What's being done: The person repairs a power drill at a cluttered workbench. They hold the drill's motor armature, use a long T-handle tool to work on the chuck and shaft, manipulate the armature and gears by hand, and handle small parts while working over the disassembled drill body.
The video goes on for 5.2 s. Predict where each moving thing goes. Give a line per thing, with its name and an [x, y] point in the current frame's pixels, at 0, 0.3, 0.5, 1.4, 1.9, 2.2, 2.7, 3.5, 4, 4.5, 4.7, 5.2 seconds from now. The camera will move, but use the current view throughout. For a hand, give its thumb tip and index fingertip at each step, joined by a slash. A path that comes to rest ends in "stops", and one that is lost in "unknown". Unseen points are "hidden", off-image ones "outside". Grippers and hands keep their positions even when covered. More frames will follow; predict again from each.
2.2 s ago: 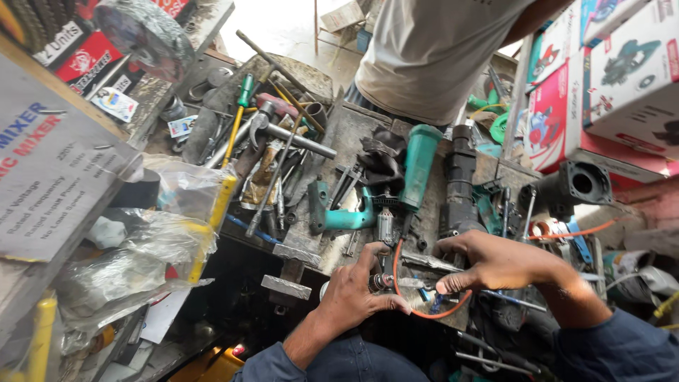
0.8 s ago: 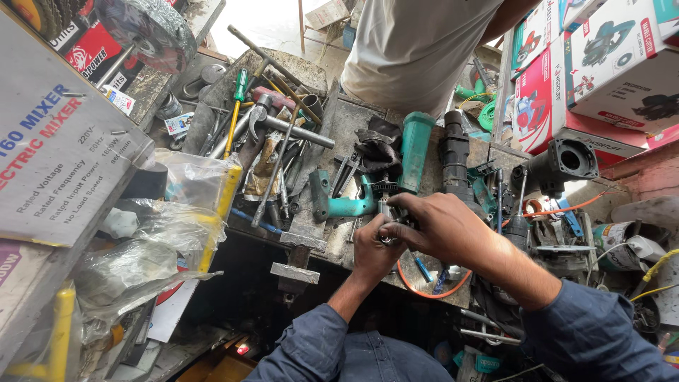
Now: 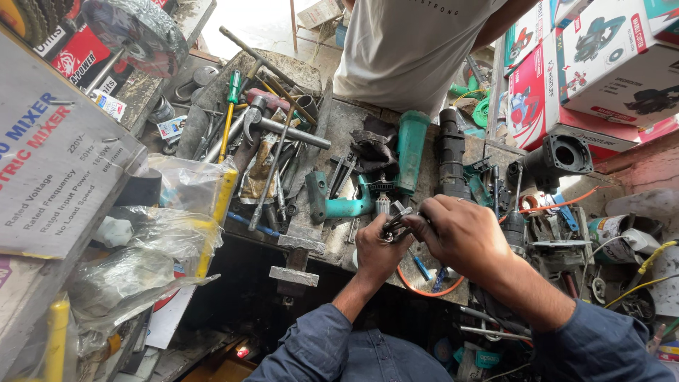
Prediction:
right hand: [412, 225]/[426, 213] [421, 230]/[422, 211] [416, 223]/[426, 212] [418, 221]/[434, 215] [427, 226]/[419, 216] [425, 227]/[419, 213] [431, 231]/[418, 217] [430, 236]/[426, 219] [420, 231]/[424, 209] [431, 233]/[423, 213] stops

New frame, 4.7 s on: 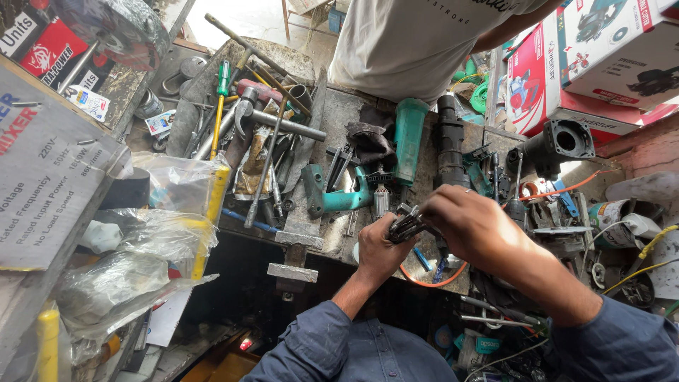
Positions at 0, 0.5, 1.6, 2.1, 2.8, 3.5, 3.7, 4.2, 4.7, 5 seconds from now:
right hand: [432, 227]/[426, 211] [428, 229]/[427, 209] [433, 229]/[424, 212] [428, 227]/[430, 199] [434, 225]/[431, 213] [440, 226]/[431, 215] [438, 227]/[429, 213] [427, 228]/[445, 216] [442, 232]/[430, 213] [429, 232]/[435, 220]

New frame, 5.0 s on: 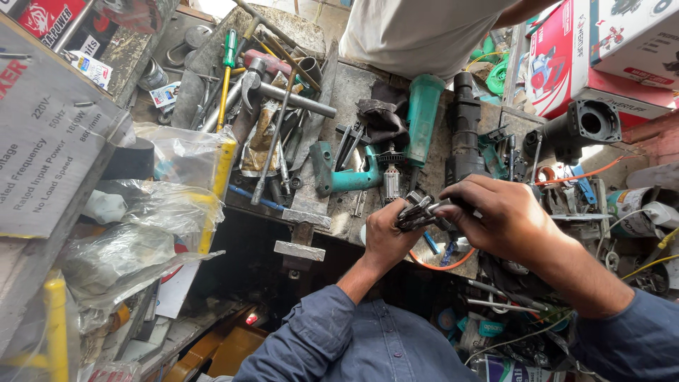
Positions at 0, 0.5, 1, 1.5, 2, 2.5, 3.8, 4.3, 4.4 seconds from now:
left hand: [429, 221]/[413, 216] [429, 223]/[414, 218] [427, 224]/[409, 219] [431, 224]/[414, 218] [430, 224]/[415, 216] [432, 228]/[419, 219] [439, 231]/[423, 223] [438, 232]/[428, 217] [438, 234]/[429, 218]
right hand: [443, 213]/[450, 200] [448, 226]/[441, 200] [446, 219]/[437, 204] [433, 217]/[457, 204] [439, 219]/[458, 205] [445, 227]/[455, 206] [446, 222]/[467, 213] [449, 226]/[463, 205] [452, 235]/[459, 201]

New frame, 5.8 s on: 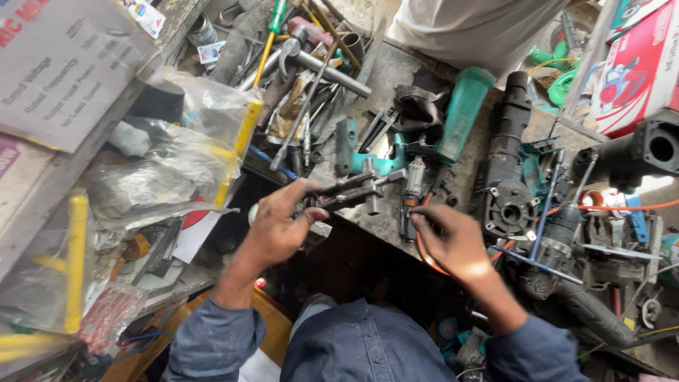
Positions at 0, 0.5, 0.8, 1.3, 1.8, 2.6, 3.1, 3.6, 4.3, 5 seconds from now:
metal bearing puller: [355, 190] [304, 193] [307, 203] stops
motor armature with white fan: [295, 206] [258, 197] [264, 197] [269, 196] [269, 196] [274, 195] stops
steel spanner: [410, 225] [401, 217] [402, 219] [370, 257] [303, 255] [300, 246] [294, 251] [323, 255] [295, 241] [317, 249]
left hand: [325, 211]/[324, 188] [278, 204]/[276, 187] [281, 208]/[281, 188] [285, 208]/[283, 183] stops
right hand: [415, 217]/[415, 207] [391, 228]/[404, 212] [391, 223]/[405, 222] [378, 280]/[382, 279] [314, 271]/[319, 268] [287, 229]/[283, 234] [302, 252]/[296, 251] [326, 260]/[332, 251] [302, 236]/[295, 237] [323, 263]/[332, 261]

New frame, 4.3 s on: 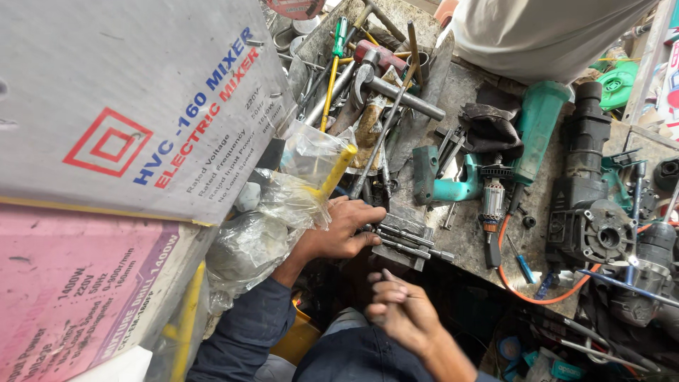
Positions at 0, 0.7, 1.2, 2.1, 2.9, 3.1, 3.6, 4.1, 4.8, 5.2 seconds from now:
steel spanner: [383, 278] [396, 282] [394, 282] [442, 292] [439, 299] [440, 288] [450, 266] [448, 235] [437, 300] [453, 224]
right hand: [389, 273]/[383, 274] [406, 297]/[414, 295] [405, 295]/[416, 294] [440, 309]/[427, 311] [413, 347]/[421, 309] [412, 335]/[427, 303] [448, 261]/[453, 261] [453, 205]/[447, 214] [417, 342]/[428, 309] [461, 176]/[458, 170]

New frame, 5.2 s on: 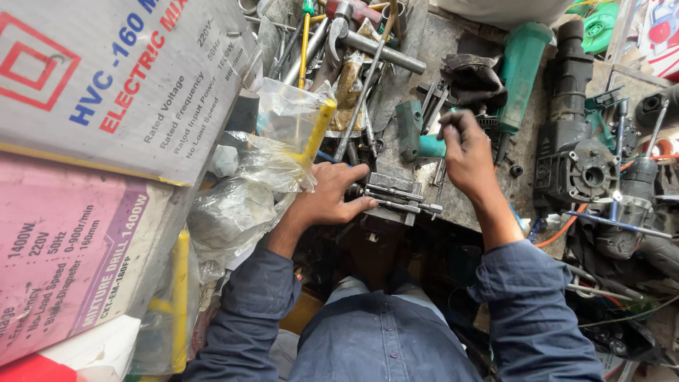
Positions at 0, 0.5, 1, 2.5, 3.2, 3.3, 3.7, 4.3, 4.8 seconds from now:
steel spanner: [441, 175] [429, 229] [443, 174] [437, 205] [438, 182] [436, 191] [426, 245] [436, 184] [425, 246]
left hand: [374, 204]/[365, 172] [374, 205]/[366, 173] [374, 205]/[367, 173] [373, 206]/[368, 175] [374, 205]/[368, 177] [374, 205]/[368, 176] [375, 205]/[367, 175] [373, 182]/[359, 181] [372, 167]/[362, 179]
right hand: [445, 125]/[442, 120] [425, 246]/[434, 221] [446, 145]/[456, 127] [434, 204]/[435, 194] [437, 147]/[438, 136] [440, 177]/[435, 168] [413, 282]/[429, 249] [435, 158]/[439, 151] [412, 284]/[429, 248]

